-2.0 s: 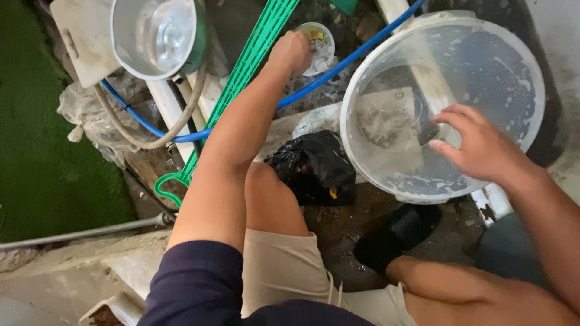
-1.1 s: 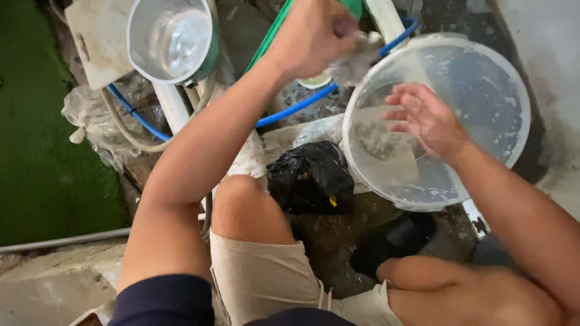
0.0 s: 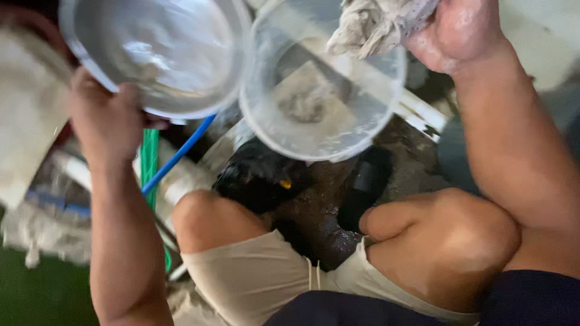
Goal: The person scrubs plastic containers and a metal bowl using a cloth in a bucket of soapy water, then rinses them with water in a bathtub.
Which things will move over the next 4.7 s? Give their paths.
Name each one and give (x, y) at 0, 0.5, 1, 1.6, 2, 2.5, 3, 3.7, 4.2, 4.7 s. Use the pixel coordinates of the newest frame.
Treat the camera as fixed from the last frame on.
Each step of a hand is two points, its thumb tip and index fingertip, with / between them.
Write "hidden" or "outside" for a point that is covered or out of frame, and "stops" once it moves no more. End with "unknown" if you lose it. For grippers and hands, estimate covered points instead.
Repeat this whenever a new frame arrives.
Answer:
metal bowl: (156, 50) (451, 72) (566, 120) (534, 156) (540, 160) (487, 121) (342, 30) outside (381, 132) (509, 195)
off-white cloth: (381, 23) (506, 55) outside outside outside (555, 70) (405, 22) (405, 22) (461, 141) (460, 127)
left hand: (125, 88)/(124, 68) (469, 54)/(460, 50) outside (577, 129)/outside outside/(578, 120) (544, 96)/(542, 76) outside outside (433, 122)/(420, 104) (464, 161)/(448, 137)
right hand: outside (495, 76)/(511, 40) outside outside outside (530, 87)/(563, 57) (413, 5)/(400, 11) (441, 0)/(412, 19) (477, 144)/(464, 136) (577, 218)/outside

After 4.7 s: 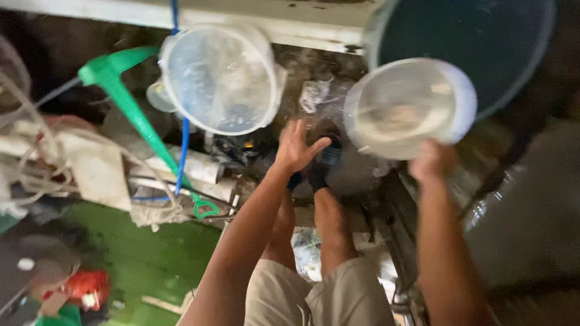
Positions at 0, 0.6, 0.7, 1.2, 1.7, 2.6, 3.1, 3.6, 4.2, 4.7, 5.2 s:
metal bowl: (410, 109) (466, 63) (458, 57) outside (497, 64) (410, 14) (495, 78) (474, 71) (436, 32) outside outside
clear plastic bucket: (222, 80) (228, 61) (245, 50) (293, 11) (291, 17) (319, 25) (294, 19) outside (275, 4) outside outside
left hand: (317, 141)/(302, 125) (256, 78)/(246, 74) (252, 68)/(247, 64) outside outside (285, 33)/(302, 17) (219, 27)/(214, 15) (224, 32)/(201, 1) (217, 52)/(210, 30) (235, 2)/outside outside
right hand: (425, 137)/(444, 119) (460, 98)/(497, 91) (446, 105)/(478, 97) (379, 8)/outside (478, 99)/(544, 81) (396, 49)/(458, 15) (476, 120)/(537, 104) (454, 95)/(517, 82) (419, 87)/(475, 74) outside (447, 35)/(528, 14)

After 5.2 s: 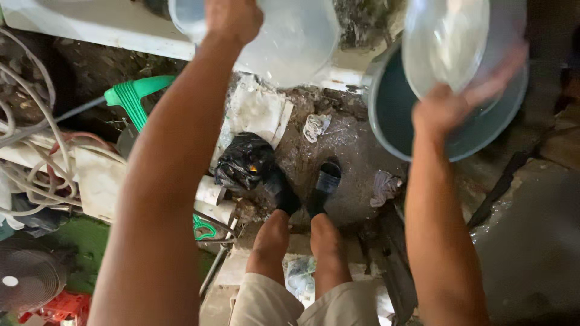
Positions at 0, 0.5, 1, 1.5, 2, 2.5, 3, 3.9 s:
metal bowl: (458, 45) (447, 103) (387, 45) (490, 123) (457, 121) (409, 68) (435, 55) (465, 81)
clear plastic bucket: (272, 38) (285, 50) (297, 55) (284, 58) (272, 41) (275, 54) (272, 57) (266, 61)
left hand: (255, 5)/(251, 5) (275, 64)/(279, 58) (303, 55)/(306, 60) (208, 25)/(214, 24) (214, 89)/(200, 61) (263, 48)/(260, 40) unknown
right hand: (441, 77)/(513, 67) (444, 129)/(476, 131) (384, 89)/(446, 67) (475, 144)/(537, 150) (449, 149)/(474, 148) (403, 100)/(484, 76) (430, 85)/(508, 72) (451, 137)/(473, 114)

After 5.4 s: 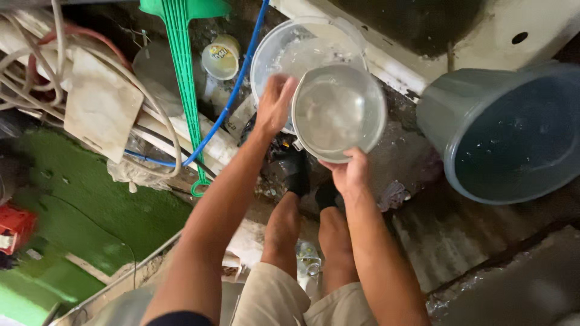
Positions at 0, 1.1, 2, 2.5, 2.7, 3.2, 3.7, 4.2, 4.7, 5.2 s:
metal bowl: (338, 113) (295, 32) (155, 156) (163, 137) (150, 154) stops
clear plastic bucket: (306, 63) (306, 63) (312, 51) (301, 48) (301, 48) (295, 58) (289, 57) (285, 56) (281, 58) (276, 63)
left hand: (295, 83)/(291, 82) (287, 66)/(235, 40) (166, 170)/(170, 164) (167, 159)/(161, 166) (163, 153)/(145, 155) (243, 103)/(224, 93) (247, 108)/(226, 103) (250, 108)/(231, 104) stops
right hand: (346, 150)/(344, 133) (283, 23)/(278, 14) (337, 108)/(339, 101) (313, 58)/(314, 44) (305, 38)/(318, 21) (290, 45)/(293, 20) (270, 39)/(278, 16) (270, 37)/(272, 26) (273, 25)/(276, 17) (268, 32)/(269, 22)

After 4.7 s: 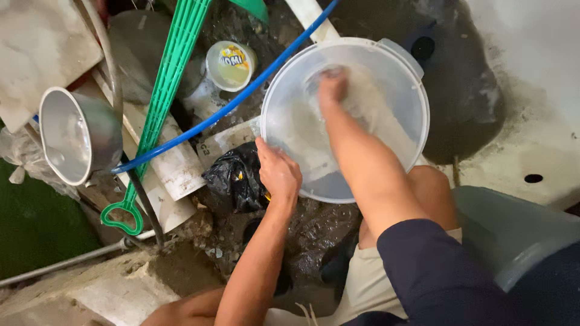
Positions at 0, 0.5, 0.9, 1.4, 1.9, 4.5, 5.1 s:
clear plastic bucket: (344, 120) (341, 122) (340, 127) stops
left hand: (280, 152)/(257, 138) (278, 154)/(255, 139) (275, 159)/(253, 141) (286, 163)/(251, 133) (293, 164)/(253, 128) (377, 92)/(375, 88) (378, 98)/(378, 96)
right hand: (325, 80)/(331, 75) (319, 84)/(324, 76) (319, 136)/(325, 129) (347, 93)/(346, 76) (357, 136)/(358, 129) (414, 99)/(414, 103) (412, 101)/(417, 86)

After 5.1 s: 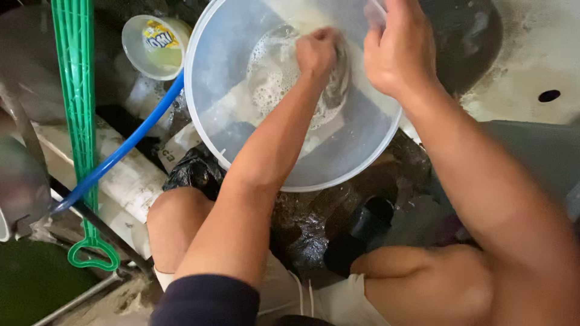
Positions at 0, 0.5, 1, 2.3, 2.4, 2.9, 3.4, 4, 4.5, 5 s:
off-white cloth: (336, 80) (337, 85) (335, 78) (338, 88) (338, 76) (338, 91) (340, 89) (333, 93) (289, 68) (299, 57)
left hand: (342, 39)/(341, 37) (344, 44)/(341, 42) (339, 37)/(337, 34) (352, 38)/(352, 37) (339, 33)/(336, 31) (345, 44)/(346, 41) (345, 42)/(346, 38) (350, 55)/(347, 42) (286, 57)/(290, 24) (287, 41)/(284, 32)
right hand: (375, 23)/outside (384, 26)/outside (379, 30)/outside (378, 30)/outside (373, 35)/outside (368, 36)/outside (370, 37)/outside (374, 35)/outside (373, 33)/outside (383, 35)/outside

